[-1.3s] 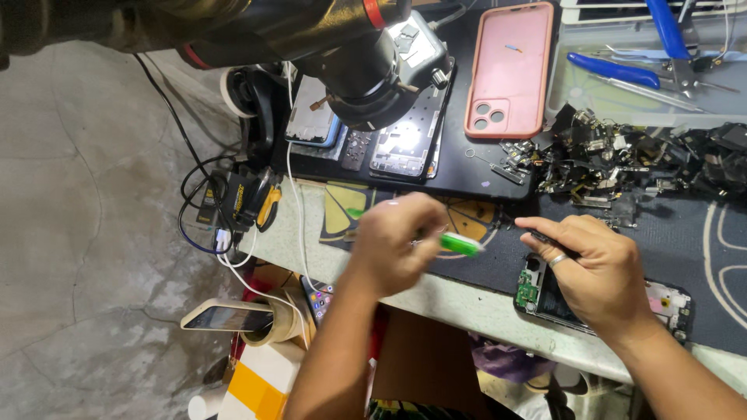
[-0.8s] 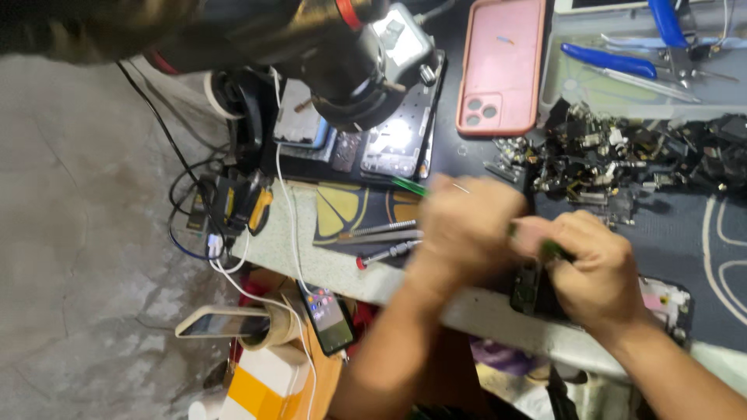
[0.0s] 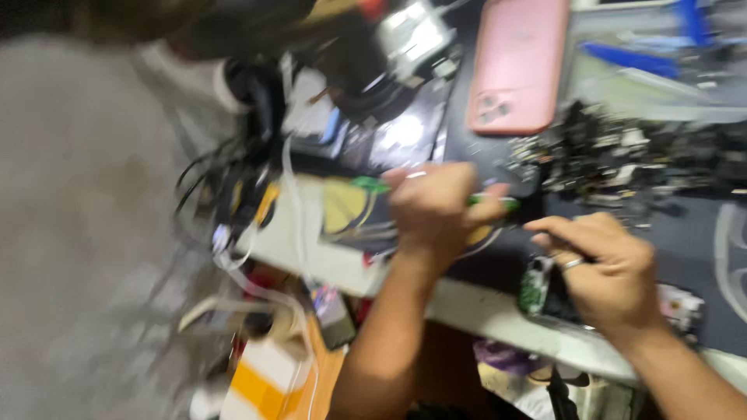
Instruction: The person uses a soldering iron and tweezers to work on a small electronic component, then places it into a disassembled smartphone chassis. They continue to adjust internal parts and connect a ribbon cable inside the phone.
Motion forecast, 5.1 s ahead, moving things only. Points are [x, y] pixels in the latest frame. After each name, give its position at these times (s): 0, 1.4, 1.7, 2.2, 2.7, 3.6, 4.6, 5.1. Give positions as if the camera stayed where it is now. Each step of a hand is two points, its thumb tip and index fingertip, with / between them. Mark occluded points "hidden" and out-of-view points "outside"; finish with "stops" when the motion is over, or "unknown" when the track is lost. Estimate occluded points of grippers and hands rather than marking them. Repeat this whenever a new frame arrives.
green toothbrush: [449, 197] [510, 244] [486, 230] [395, 215] [386, 224] stops
opened smartphone chassis with battery: [609, 303] [609, 303] [609, 303] [609, 303] [609, 303] [609, 303] [587, 300] [596, 299]
small black phone speaker module: [560, 243] hidden [575, 255] [648, 215] [556, 253] [552, 276] [526, 286] [530, 286]
left hand: [518, 183]/[476, 199] [538, 239]/[498, 231] [516, 226]/[486, 214] [421, 207]/[409, 206] [517, 270]/[523, 260] [537, 295]/[540, 269] [532, 325]/[525, 289] [534, 327]/[534, 289]
right hand: [551, 249]/[538, 227] [547, 242]/[534, 233] [540, 249]/[531, 228] [628, 204]/[605, 190] [574, 265]/[557, 240] [566, 294]/[566, 226] [567, 339]/[564, 266] [566, 335]/[555, 272]

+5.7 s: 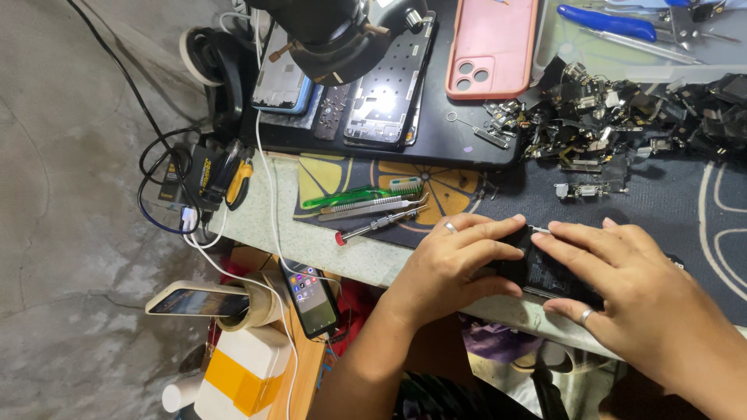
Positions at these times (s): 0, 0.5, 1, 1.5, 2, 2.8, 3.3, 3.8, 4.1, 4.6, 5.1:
opened smartphone chassis with battery: [580, 271] [592, 270] [599, 271] [602, 272] [602, 269] [592, 268] [553, 275] [557, 307] [550, 309] [585, 329] [565, 303]
small black phone speaker module: [514, 254] [519, 251] [522, 253] [526, 255] [524, 254] [522, 251] [526, 227] [547, 250] [543, 250] [554, 240] [550, 237]
left hand: [517, 295]/[516, 255] [517, 286]/[508, 256] [517, 287]/[508, 254] [516, 285]/[512, 249] [519, 294]/[509, 260] [525, 287]/[517, 279] [516, 254]/[523, 240] [521, 265]/[526, 266] [520, 263]/[513, 275] [522, 261]/[534, 255] [519, 257]/[527, 253]
right hand: [552, 306]/[541, 235] [545, 304]/[531, 237] [551, 304]/[528, 231] [550, 301]/[521, 236] [555, 301]/[527, 238] [544, 303]/[525, 238] [526, 288]/[569, 220] [566, 254]/[550, 248] [554, 256]/[541, 248] [567, 229]/[551, 232] [561, 238]/[548, 235]

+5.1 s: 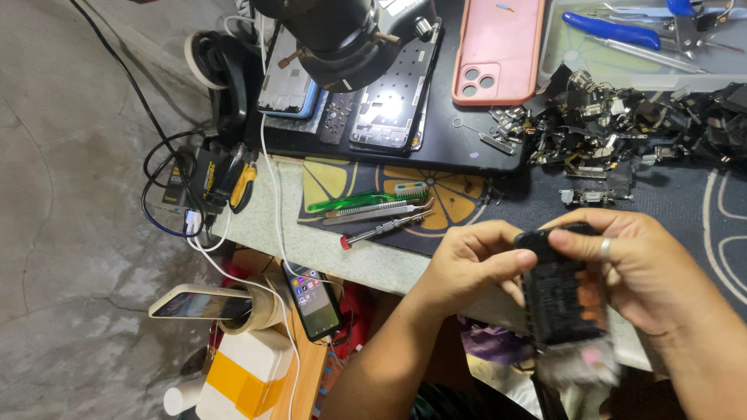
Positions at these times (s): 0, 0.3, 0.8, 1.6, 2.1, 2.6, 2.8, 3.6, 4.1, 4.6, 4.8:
green toothbrush: [368, 199] [368, 199] [368, 199] [368, 199] [368, 199] [368, 199] [368, 199] [373, 193] [531, 281] [490, 228] [599, 297]
opened smartphone chassis with battery: [566, 306] [563, 303] [571, 317] [574, 338] [616, 263] [600, 261] [596, 271] [616, 280] [638, 275] [652, 271] [644, 264]
small black phone speaker module: [553, 239] [551, 256] [554, 281] [570, 323] hidden hidden hidden hidden hidden hidden hidden
left hand: [523, 259]/[531, 255] [525, 269]/[527, 264] [528, 291]/[520, 289] [522, 364]/[533, 324] [516, 256]/[512, 216] [542, 291]/[580, 275] [493, 250]/[506, 229] [360, 199]/[362, 189] [498, 285]/[529, 269] [476, 247]/[485, 230] [536, 289]/[566, 271]
right hand: [563, 240]/[550, 237] [569, 266]/[561, 256] [561, 284]/[569, 282] [597, 332]/[584, 312] [617, 284]/[603, 239] [598, 280]/[590, 243] [592, 280]/[587, 244] [590, 282]/[600, 259] [601, 291]/[602, 272] [625, 277]/[637, 255] [632, 279]/[636, 270]

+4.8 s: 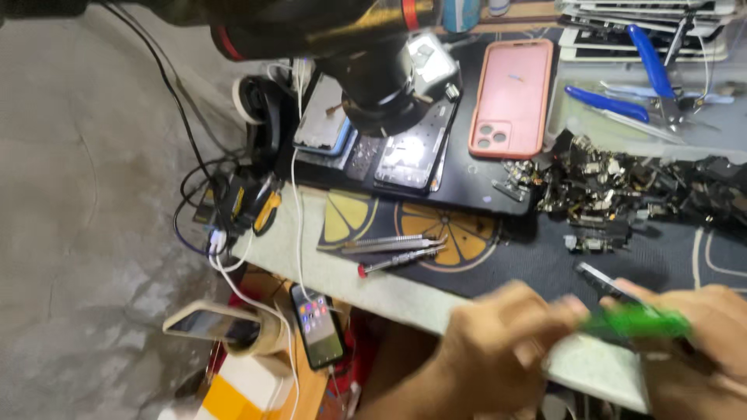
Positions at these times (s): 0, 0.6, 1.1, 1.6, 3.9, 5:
green toothbrush: [589, 322] [560, 293] [411, 208] [417, 226] [426, 228] [426, 228]
opened smartphone chassis with battery: [630, 303] [651, 296] [657, 304] [603, 327] [598, 316] [580, 303]
small black phone speaker module: hidden hidden hidden hidden [537, 287] [517, 290]
left hand: [537, 316]/[562, 299] [528, 301]/[545, 286] [402, 236]/[413, 214] [407, 242]/[413, 223] [539, 333]/[545, 279] [529, 326]/[532, 275]
right hand: [620, 317]/[623, 308] [616, 323]/[610, 319] [640, 266]/[628, 241] [559, 280]/[552, 264] outside [597, 327]/[610, 314]

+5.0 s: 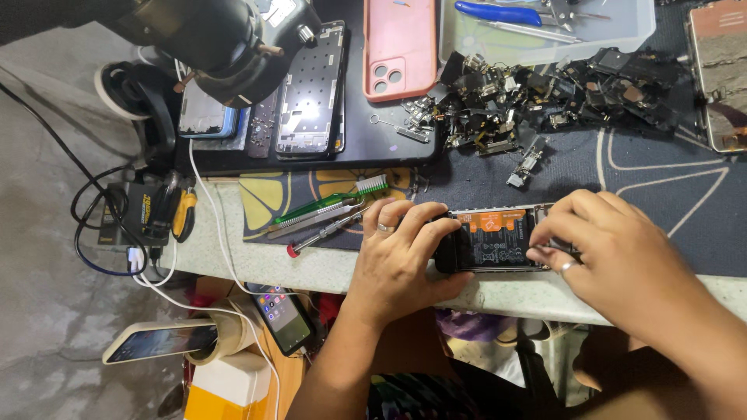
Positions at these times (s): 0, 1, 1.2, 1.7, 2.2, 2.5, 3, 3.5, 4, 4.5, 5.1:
left hand: [467, 276]/[455, 223] [522, 277]/[537, 237] [525, 276]/[541, 230] [521, 278]/[536, 239] [518, 276]/[532, 235] [521, 277]/[535, 237] [523, 278]/[536, 225] [517, 278]/[529, 222] [511, 277]/[527, 219] [523, 276]/[525, 234] [523, 274]/[533, 264]
right hand: [537, 259]/[547, 243] [546, 261]/[571, 222] [543, 264]/[569, 223] [545, 257]/[562, 218] [540, 259]/[561, 208] [539, 260]/[557, 207] [542, 258]/[558, 205] [584, 271]/[573, 250] [562, 281]/[552, 263] [545, 236]/[543, 215] [532, 228]/[542, 230]

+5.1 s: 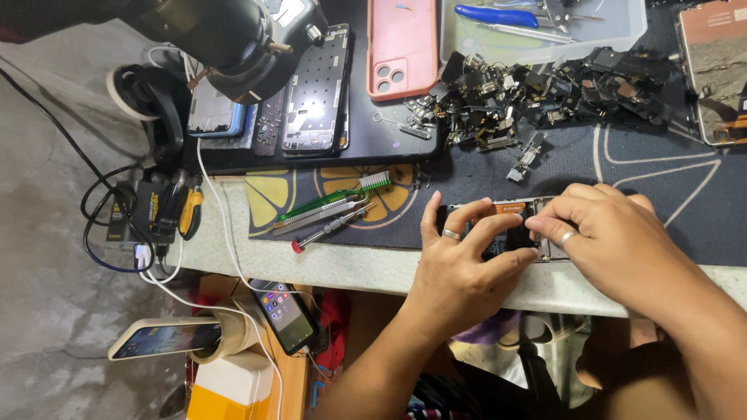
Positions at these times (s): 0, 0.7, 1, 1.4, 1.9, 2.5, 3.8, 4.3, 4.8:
opened smartphone chassis with battery: [516, 231] [515, 232] [516, 232] [519, 231] [515, 232] [498, 241] [513, 237] stops
left hand: [522, 268]/[531, 258] [522, 269]/[531, 257] [524, 269]/[531, 257] [524, 268]/[530, 258] [521, 265]/[531, 243] [479, 280]/[488, 273] [368, 232]/[360, 229] [336, 224]/[329, 228] [350, 232]/[341, 250]
right hand: [530, 224]/[540, 227] [539, 224]/[548, 227] [553, 214]/[553, 210] [550, 241]/[554, 225] [540, 235]/[547, 204] [509, 245]/[485, 218] [400, 363]/[399, 355] [379, 357]/[354, 333] [374, 374]/[366, 350]

